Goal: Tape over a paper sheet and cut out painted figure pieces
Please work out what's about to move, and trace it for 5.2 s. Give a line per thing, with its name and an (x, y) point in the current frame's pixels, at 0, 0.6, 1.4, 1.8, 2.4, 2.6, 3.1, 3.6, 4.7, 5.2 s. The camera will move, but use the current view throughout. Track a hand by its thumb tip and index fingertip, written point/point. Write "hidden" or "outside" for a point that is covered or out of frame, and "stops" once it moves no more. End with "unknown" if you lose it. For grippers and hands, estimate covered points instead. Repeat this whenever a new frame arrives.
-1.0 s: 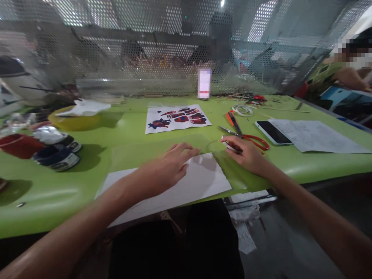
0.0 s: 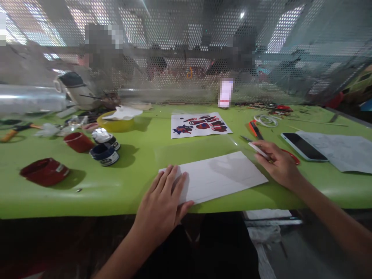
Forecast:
white lined paper sheet: (210, 177) (216, 192) (215, 190) (210, 189) (212, 186) (210, 186) (214, 181) (209, 193) (224, 190) (219, 190)
clear plastic sheet: (209, 166) (214, 177) (213, 176) (208, 175) (211, 173) (209, 173) (213, 169) (210, 179) (223, 175) (217, 176)
thin white tape roll: (260, 151) (260, 155) (256, 157) (255, 158) (256, 157) (257, 156) (256, 155) (255, 157) (252, 150) (201, 157)
left hand: (191, 200)/(186, 174) (169, 201)/(181, 185) (161, 200)/(164, 176) (156, 204)/(158, 176) (159, 216)/(169, 182) (156, 210)/(168, 181) (186, 218)/(203, 199) (190, 216)/(193, 216) (166, 211)/(177, 192) (170, 190)/(176, 186)
right hand: (255, 154)/(251, 144) (256, 157)/(251, 146) (251, 163)/(247, 153) (250, 165)/(246, 153) (251, 164)/(248, 151) (252, 163)/(250, 149) (251, 164)/(249, 149) (250, 164)/(247, 150) (247, 154)/(245, 147) (199, 159)/(193, 158)

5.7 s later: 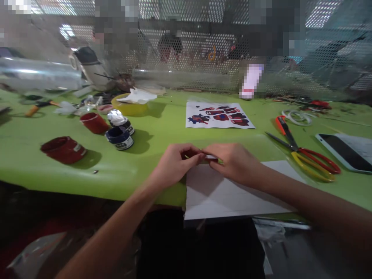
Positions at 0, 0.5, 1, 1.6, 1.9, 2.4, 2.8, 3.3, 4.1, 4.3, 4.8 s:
thin white tape roll: (212, 157) (208, 159) (212, 155) (208, 150) (207, 151) (206, 153) (204, 154) hidden hidden hidden hidden
left hand: (204, 156)/(203, 160) (186, 158)/(188, 160) (187, 158)/(189, 159) (187, 162)/(190, 157) (187, 161)/(189, 163) (186, 159)/(186, 161) (186, 160)/(188, 161) (183, 163)/(185, 160) (180, 167)/(184, 164) (180, 167)/(184, 165) (180, 166)/(182, 167)
right hand: (207, 160)/(200, 156) (205, 160)/(200, 159) (204, 156)/(202, 157) (203, 160)/(200, 162) (201, 160)/(200, 163) (204, 159)/(194, 153) (197, 157)/(197, 160) (196, 159)/(196, 163) stops

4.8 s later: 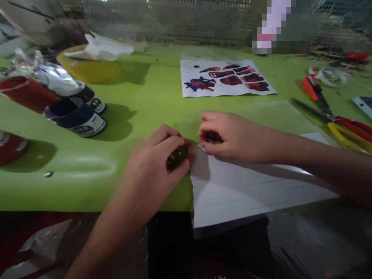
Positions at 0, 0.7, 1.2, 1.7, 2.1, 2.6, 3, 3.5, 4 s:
thin white tape roll: hidden hidden hidden hidden (215, 130) (223, 132) (221, 131) hidden hidden
left hand: (185, 154)/(187, 154) (187, 154)/(190, 156) (190, 157)/(191, 162) (190, 157)/(192, 162) (192, 157)/(193, 164) (193, 157)/(194, 164) (194, 158)/(193, 164) (191, 159)/(192, 166) (191, 161)/(190, 167)
right hand: (207, 145)/(212, 148) (206, 146)/(213, 147) (207, 146)/(211, 148) (207, 147)/(211, 148) (209, 145)/(204, 147) (218, 145)/(203, 140) (218, 143)/(213, 147) (212, 143)/(217, 148) (211, 144)/(218, 147)

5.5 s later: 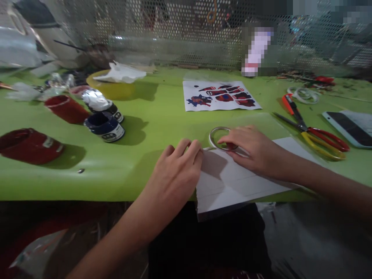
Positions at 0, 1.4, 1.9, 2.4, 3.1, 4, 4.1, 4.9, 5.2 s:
white lined paper sheet: (251, 174) (241, 180) (239, 182) stops
clear plastic sheet: (249, 157) (242, 163) (239, 165) stops
thin white tape roll: (221, 139) (257, 137) (258, 154) (253, 144) (259, 148) (255, 158) stops
left hand: (192, 162)/(198, 159) (189, 160)/(187, 153) (186, 159)/(186, 152) (184, 160)/(187, 150) (186, 160)/(187, 156) (186, 160)/(187, 159) (186, 159)/(186, 159) (186, 158)/(188, 153) (186, 160)/(192, 153)
right hand: (226, 150)/(219, 146) (247, 128)/(243, 131) (241, 137)/(238, 143) (252, 131)/(243, 126) (261, 154)/(252, 132) (260, 150)/(250, 143) (260, 150)/(249, 142) (261, 150)/(251, 141) (263, 150)/(254, 139)

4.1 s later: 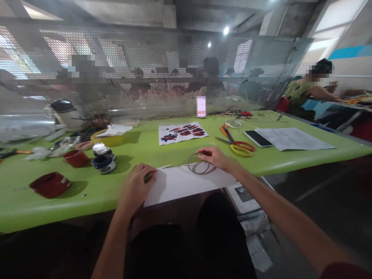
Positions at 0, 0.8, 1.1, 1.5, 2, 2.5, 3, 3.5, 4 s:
thin white tape roll: (199, 163) (199, 163) (199, 163) (198, 160) (205, 159) (204, 161) (158, 136) (125, 138) (156, 139)
left hand: (155, 172)/(156, 173) (155, 171)/(157, 169) (155, 172)/(160, 168) (156, 173)/(161, 169) (156, 173)/(161, 169) (156, 172)/(160, 166) (156, 172)/(156, 163) (158, 171)/(149, 156) (150, 169)/(145, 156)
right hand: (198, 157)/(195, 155) (198, 157)/(195, 154) (199, 156)/(195, 152) (199, 154)/(196, 151) (200, 154)/(198, 151) (198, 153)/(198, 152) (152, 129)/(148, 131) (114, 127)/(108, 129) (153, 125)/(149, 125)

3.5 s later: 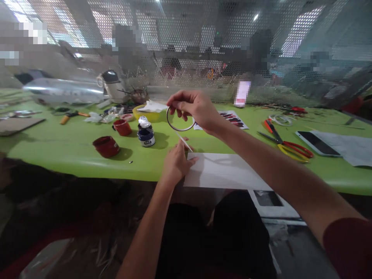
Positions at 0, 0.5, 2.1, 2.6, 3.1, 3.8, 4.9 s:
thin white tape roll: (181, 117) (215, 124) (329, 200) (285, 208) (209, 214) hidden hidden
strip of white tape: hidden hidden hidden (152, 269) (162, 261) (161, 240) hidden
right hand: (172, 103)/(169, 105) (216, 107)/(213, 106) (351, 195)/(326, 183) (266, 197)/(256, 199) (213, 206)/(210, 209) (177, 214)/(173, 215) (171, 206)/(159, 207)

